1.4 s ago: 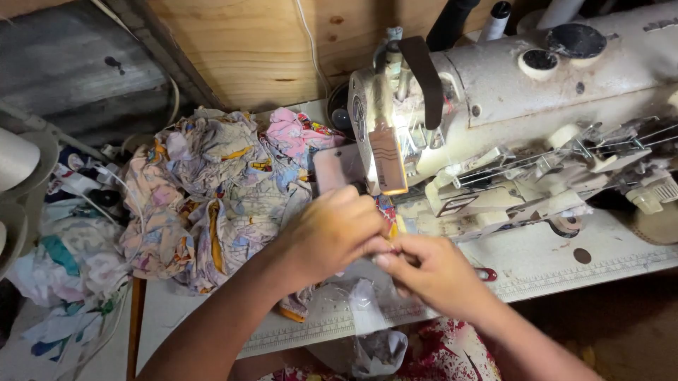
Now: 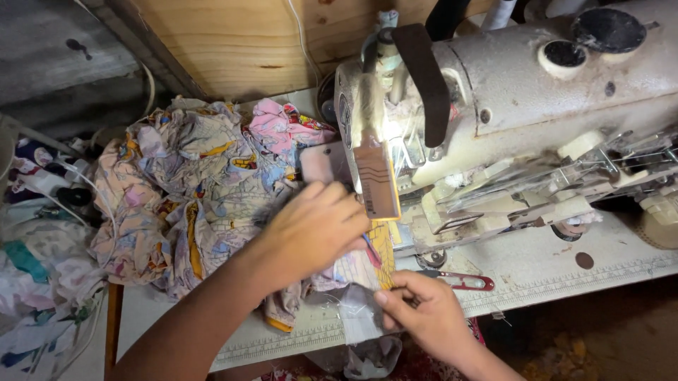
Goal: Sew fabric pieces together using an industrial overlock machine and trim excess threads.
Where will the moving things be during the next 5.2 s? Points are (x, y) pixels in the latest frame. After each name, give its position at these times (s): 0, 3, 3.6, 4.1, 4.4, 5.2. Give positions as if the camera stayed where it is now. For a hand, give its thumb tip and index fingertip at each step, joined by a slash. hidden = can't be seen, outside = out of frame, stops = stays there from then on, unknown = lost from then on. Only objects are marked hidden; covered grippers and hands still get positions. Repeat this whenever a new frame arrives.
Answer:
yellow Spider-Man print garment: (344, 267) (303, 209) (324, 266) (327, 274) (338, 276) (332, 274)
red-handled thread snips: (461, 280) (461, 280) (413, 267) (396, 267) (407, 254) (369, 307)
left hand: (363, 249)/(364, 229) (288, 140)/(285, 142) (331, 272)/(330, 280) (339, 291)/(344, 291) (353, 302)/(348, 303) (354, 301)/(343, 299)
right hand: (376, 298)/(380, 305) (532, 277)/(524, 262) (409, 270)/(411, 241) (377, 273)/(377, 251) (378, 262)/(378, 275) (371, 300)/(382, 288)

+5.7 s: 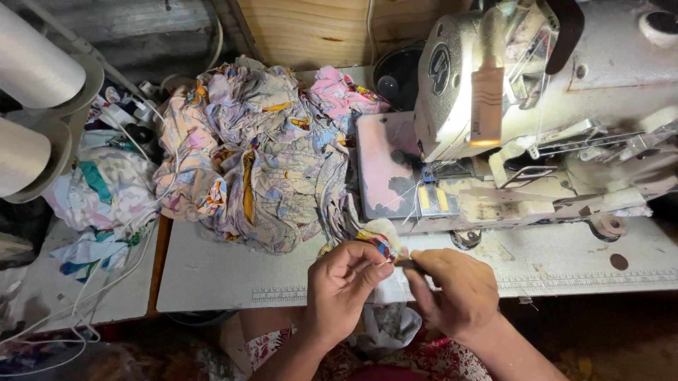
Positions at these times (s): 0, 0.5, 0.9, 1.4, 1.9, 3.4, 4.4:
yellow Spider-Man print garment: (366, 235) (371, 229) (371, 226) (351, 231) (361, 236) (323, 206) (355, 350)
red-handled thread snips: (409, 264) (415, 268) (410, 255) (389, 283) (423, 270) (536, 232) (536, 232)
left hand: (388, 268)/(383, 267) (371, 248)/(370, 245) (376, 256)/(376, 254) (354, 253)/(337, 251) (370, 265)/(362, 264) (228, 194)/(222, 170) (280, 295)/(283, 279)
right hand: (399, 274)/(411, 256) (401, 269)/(419, 253) (402, 263)/(412, 252) (369, 281)/(375, 271) (389, 273)/(393, 277) (355, 278)/(379, 194) outside

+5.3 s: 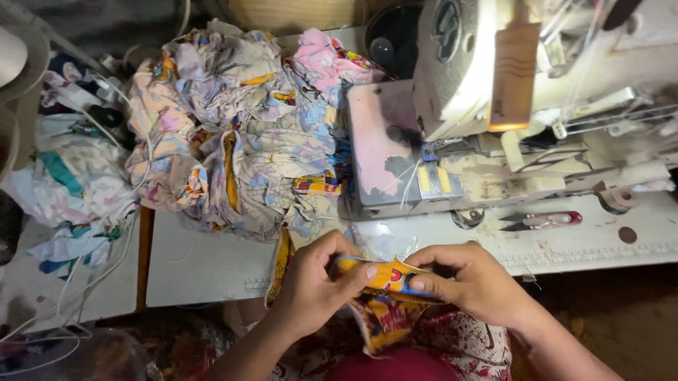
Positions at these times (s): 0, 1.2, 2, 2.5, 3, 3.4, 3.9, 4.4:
yellow Spider-Man print garment: (376, 291) (369, 274) (370, 246) (379, 222) (382, 219) (378, 221) (375, 191) (349, 217)
left hand: (370, 264)/(356, 272) (369, 308)/(365, 297) (381, 135)/(370, 148) (400, 134)/(396, 118) (407, 125)/(411, 97) (388, 136)/(384, 79) (339, 229)/(333, 235) outside/(507, 367)
right hand: (410, 282)/(401, 275) (436, 311)/(437, 283) (399, 217)/(384, 231) (422, 210)/(401, 224) (424, 215)/(419, 242) (421, 219)/(414, 243) (434, 203)/(429, 194) (310, 252)/(303, 246)

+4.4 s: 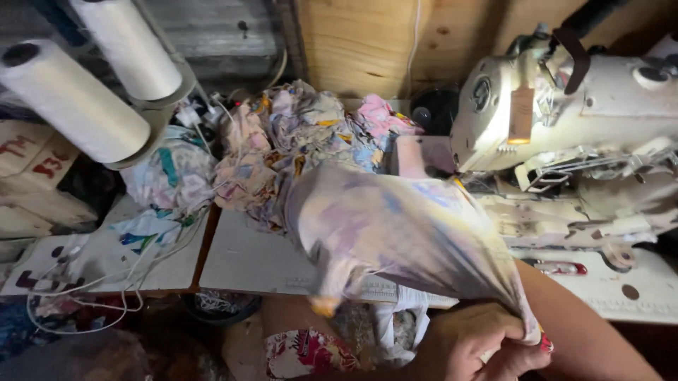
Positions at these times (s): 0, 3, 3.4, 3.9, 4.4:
yellow Spider-Man print garment: (408, 233) (386, 298) (393, 287) (396, 276) (394, 273)
left hand: (544, 353)/(537, 347) (264, 339)/(278, 307) (301, 328)/(315, 306) (311, 322)/(322, 296) (311, 313)/(313, 302)
right hand: (362, 266)/(354, 263) (446, 295)/(425, 283) (451, 279)/(430, 268) (456, 274)/(433, 270) (456, 265)/(434, 264)

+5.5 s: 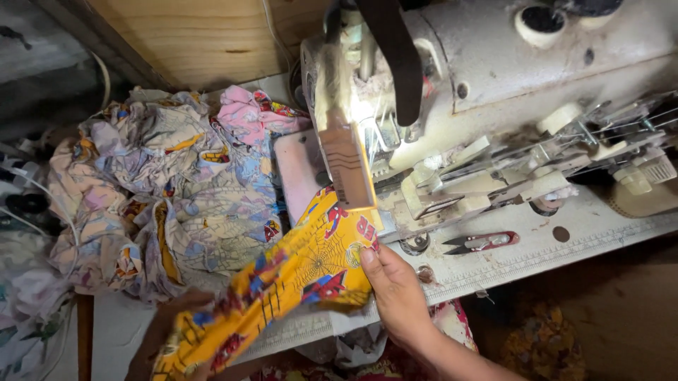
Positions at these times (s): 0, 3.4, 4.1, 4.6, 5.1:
yellow Spider-Man print garment: (297, 275) (280, 273) (290, 250) (322, 239) (326, 212)
right hand: (365, 252)/(345, 241) (365, 244)/(349, 250) (374, 234)/(365, 258) unknown

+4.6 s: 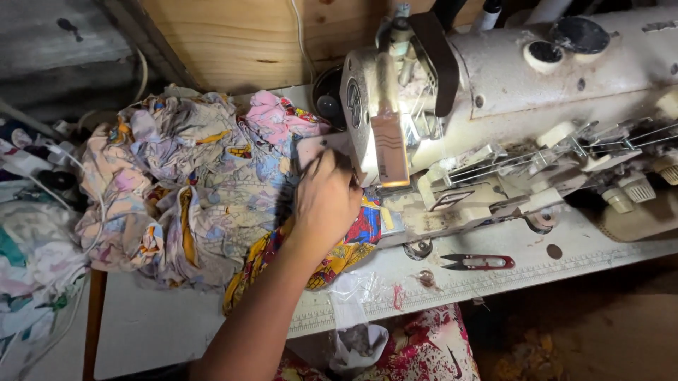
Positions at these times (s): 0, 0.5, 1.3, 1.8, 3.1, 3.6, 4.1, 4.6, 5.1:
yellow Spider-Man print garment: (334, 249) (339, 224) (299, 251) (295, 246) (307, 259) stops
red-handled thread snips: (479, 261) (479, 261) (365, 254) (379, 256) (383, 299) (374, 301) (384, 304) (369, 295) hidden
left hand: (353, 191)/(347, 184) (339, 155)/(333, 146) (334, 267)/(327, 258) (345, 276)/(345, 274) (339, 308)/(337, 317) (343, 321)/(338, 328) (343, 296)/(337, 288) (339, 285)/(329, 268) (344, 294)/(333, 269)

